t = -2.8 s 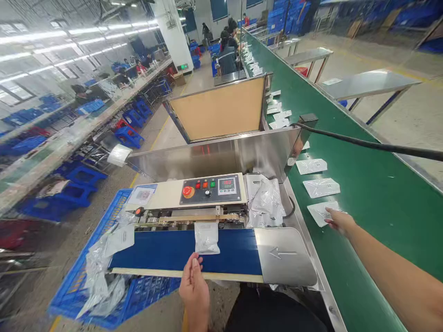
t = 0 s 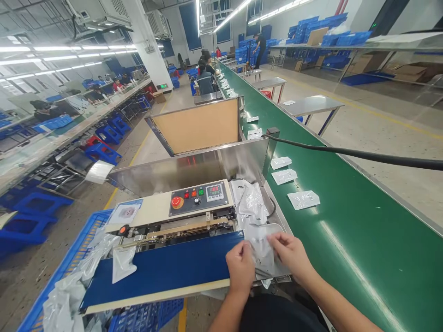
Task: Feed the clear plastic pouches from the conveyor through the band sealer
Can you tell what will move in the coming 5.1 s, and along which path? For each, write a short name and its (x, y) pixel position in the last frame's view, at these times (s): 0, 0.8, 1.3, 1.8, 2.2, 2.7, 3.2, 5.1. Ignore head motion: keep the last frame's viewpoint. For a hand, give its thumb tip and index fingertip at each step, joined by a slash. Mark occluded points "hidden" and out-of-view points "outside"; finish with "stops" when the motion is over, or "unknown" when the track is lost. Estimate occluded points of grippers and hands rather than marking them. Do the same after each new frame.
clear plastic pouch: (260, 244) (97, 281) (97, 281) (97, 281) (97, 281) hidden hidden hidden
clear plastic pouch: (303, 199) (283, 210) (269, 218) (256, 247) (242, 253) (235, 241) (201, 248) hidden
clear plastic pouch: (284, 176) (284, 176) (284, 176) (284, 176) (284, 176) (284, 176) hidden (191, 243)
left hand: (248, 238)/(252, 255) (184, 276)/(185, 274) (248, 242)/(241, 230) (239, 235)/(241, 252) (231, 240)/(232, 253) (227, 232)/(230, 241) (188, 262)/(183, 258) (195, 267)/(196, 265)

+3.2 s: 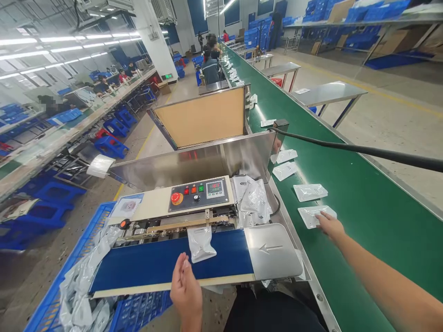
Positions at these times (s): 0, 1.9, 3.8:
clear plastic pouch: (310, 192) hidden (176, 251)
clear plastic pouch: (284, 171) (284, 171) (297, 212)
left hand: (186, 257)/(183, 253) (193, 263)/(196, 260) (224, 249)/(227, 244)

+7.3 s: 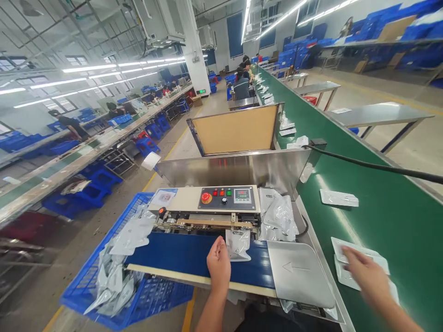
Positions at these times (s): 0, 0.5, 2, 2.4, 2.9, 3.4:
clear plastic pouch: (238, 244) (205, 240) hidden hidden hidden hidden
clear plastic pouch: (352, 277) (362, 262) (214, 241) (214, 241) (214, 241) hidden
clear plastic pouch: (360, 254) (360, 254) (359, 272) (302, 255) (248, 242) (213, 241)
clear plastic pouch: (339, 197) (339, 197) (339, 197) (339, 197) (339, 197) (365, 248)
left hand: (224, 238)/(223, 238) (254, 254)/(257, 252) (238, 246)/(240, 245) (286, 243)/(291, 248) (238, 231)/(239, 240) (211, 264)/(212, 263)
right hand: (341, 246)/(339, 250) (364, 267)/(367, 273) (368, 265)/(370, 277) (315, 252)/(314, 254) (283, 235)/(283, 234) (372, 238)/(375, 244)

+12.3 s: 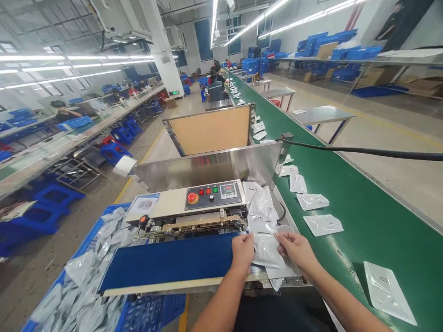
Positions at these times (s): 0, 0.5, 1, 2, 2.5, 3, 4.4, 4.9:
clear plastic pouch: (267, 249) (228, 243) (194, 245) (194, 245) hidden hidden hidden hidden
clear plastic pouch: (388, 293) (388, 293) (363, 258) (245, 238) (208, 247) (174, 250) hidden hidden
clear plastic pouch: (323, 224) (323, 224) (323, 224) (323, 224) (311, 230) (296, 237) (209, 239) (131, 247)
clear plastic pouch: (312, 201) (312, 201) (312, 201) (312, 201) (312, 201) (312, 201) (372, 285) (274, 242)
left hand: (255, 230)/(254, 247) (214, 238)/(213, 240) (231, 243)/(233, 243) (237, 225)/(239, 237) (194, 253)/(196, 253) (272, 250)/(264, 233) (210, 252)/(210, 251) (271, 239)/(277, 248)

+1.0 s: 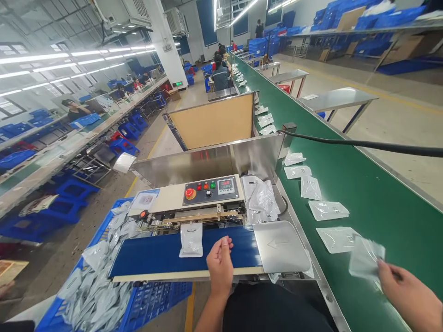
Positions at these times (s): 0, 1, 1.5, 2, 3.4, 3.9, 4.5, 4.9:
clear plastic pouch: (365, 258) (242, 234) (204, 242) (170, 245) hidden hidden hidden hidden
clear plastic pouch: (338, 239) (338, 239) (317, 239) (294, 240) (199, 238) (115, 249) stops
clear plastic pouch: (328, 210) (328, 210) (328, 210) (328, 210) (376, 283) (270, 240) (241, 233) (215, 235)
clear plastic pouch: (311, 187) (311, 187) (311, 187) (311, 187) (311, 187) (311, 187) (311, 187) (368, 288)
left hand: (226, 239)/(230, 238) (234, 221)/(237, 232) (191, 247)/(195, 246) (267, 247)/(261, 230) (207, 246)/(209, 245) (267, 236)/(274, 245) (232, 221)/(235, 231) (198, 240)/(199, 238)
right hand: (373, 255)/(376, 264) (250, 224)/(253, 232) unknown

